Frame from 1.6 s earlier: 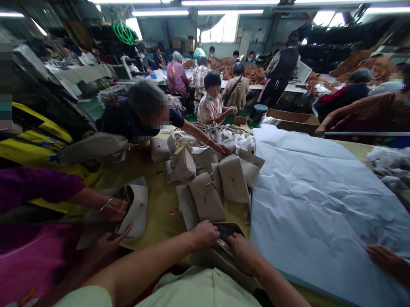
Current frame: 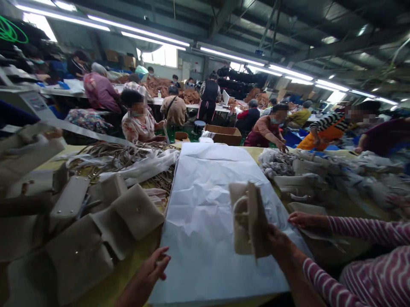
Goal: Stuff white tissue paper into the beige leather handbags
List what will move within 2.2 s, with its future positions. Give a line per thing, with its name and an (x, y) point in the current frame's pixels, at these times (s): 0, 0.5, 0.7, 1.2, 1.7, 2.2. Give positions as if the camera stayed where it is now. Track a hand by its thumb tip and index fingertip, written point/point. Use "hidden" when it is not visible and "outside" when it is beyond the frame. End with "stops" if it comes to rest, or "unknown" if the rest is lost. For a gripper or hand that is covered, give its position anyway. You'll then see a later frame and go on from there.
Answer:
beige leather handbag: (136, 213) (136, 213) (136, 213) (136, 213) (134, 223) outside

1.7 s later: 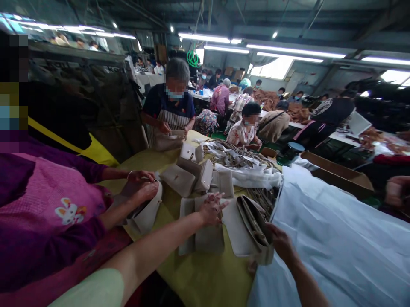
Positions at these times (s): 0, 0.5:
beige leather handbag: (251, 229) (234, 291)
left hand: (218, 223)/(229, 203) (209, 285)/(208, 289)
right hand: (266, 231)/(260, 227) (253, 283)/(246, 282)

